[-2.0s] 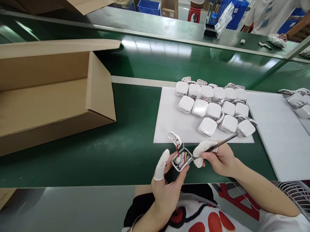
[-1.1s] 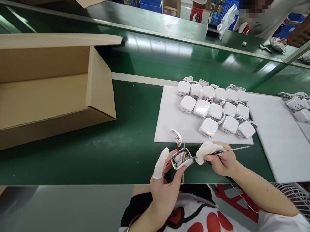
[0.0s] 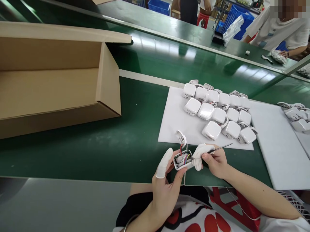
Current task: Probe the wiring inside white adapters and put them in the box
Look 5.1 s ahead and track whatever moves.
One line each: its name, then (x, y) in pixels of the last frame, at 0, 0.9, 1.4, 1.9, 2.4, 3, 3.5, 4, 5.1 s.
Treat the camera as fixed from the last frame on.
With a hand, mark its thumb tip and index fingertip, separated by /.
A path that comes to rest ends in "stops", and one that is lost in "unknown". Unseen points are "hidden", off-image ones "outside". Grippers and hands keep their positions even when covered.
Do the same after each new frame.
open white adapter with colored wires: (184, 160) (184, 159) (189, 161) (190, 163) (190, 164) (193, 166) (191, 168) (190, 170) (190, 168)
black metal tweezers: (211, 151) (215, 163) (207, 166) (223, 135) (214, 143) (199, 154) (198, 159) (200, 161) (220, 142)
left hand: (181, 167)/(171, 149) (183, 166)/(170, 147) (189, 168)/(175, 150) (188, 170)/(180, 154) (191, 171)/(185, 160) (186, 174)/(190, 159) (182, 175)/(193, 165) (182, 178)/(196, 175) (188, 179)/(197, 171)
right hand: (202, 156)/(196, 162) (202, 166)/(192, 167) (199, 168)/(197, 167) (222, 133)/(216, 149) (210, 144)/(211, 153) (198, 171)/(193, 164) (197, 170)/(194, 167) (201, 173)/(198, 172) (218, 142)/(219, 157)

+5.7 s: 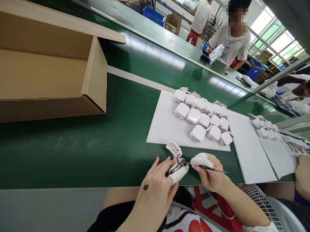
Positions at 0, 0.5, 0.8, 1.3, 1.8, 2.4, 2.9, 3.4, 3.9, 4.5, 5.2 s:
black metal tweezers: (207, 168) (217, 168) (212, 175) (210, 183) (201, 161) (202, 171) (211, 169) (206, 167) (204, 169) (209, 160) (192, 159)
right hand: (198, 167)/(191, 166) (206, 165)/(199, 166) (203, 173)/(195, 171) (201, 180)/(193, 175) (197, 162)/(191, 165) (193, 170)/(187, 168) (202, 168)/(194, 170) (197, 167)/(193, 173) (198, 168)/(190, 167) (203, 163)/(195, 167) (189, 164)/(181, 164)

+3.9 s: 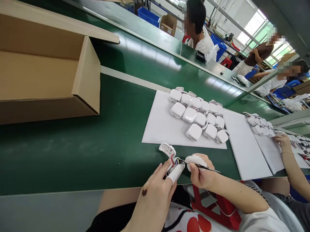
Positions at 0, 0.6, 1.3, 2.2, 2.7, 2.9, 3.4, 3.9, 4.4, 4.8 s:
black metal tweezers: (200, 166) (204, 156) (188, 157) (197, 158) (190, 163) (191, 157) (201, 160) (185, 160) (190, 157) (194, 159)
right hand: (194, 166)/(186, 165) (198, 159)/(190, 164) (185, 161)/(177, 162) (190, 160)/(189, 169) (187, 161)/(187, 173) (188, 157)/(187, 170) (196, 164)/(189, 168) (184, 161)/(184, 171) (185, 163)/(183, 165) (187, 164)/(184, 166)

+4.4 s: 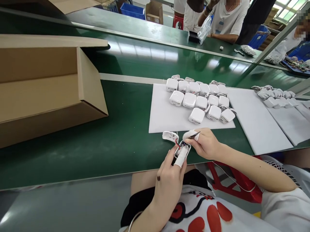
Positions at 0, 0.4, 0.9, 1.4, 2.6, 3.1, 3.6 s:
black metal tweezers: (192, 137) (195, 137) (188, 139) (200, 132) (191, 140) (190, 139) (191, 143)
left hand: (184, 160)/(184, 150) (184, 159)/(184, 150) (184, 160)/(184, 149) (184, 159)/(178, 143) (184, 158)/(178, 143) (183, 158)/(175, 141) (175, 154)/(173, 143)
right hand: (186, 141)/(187, 145) (188, 142)/(188, 145) (185, 141)/(189, 150) (195, 136)/(194, 144) (189, 141)/(192, 149) (185, 141)/(193, 152) (191, 141)/(192, 149)

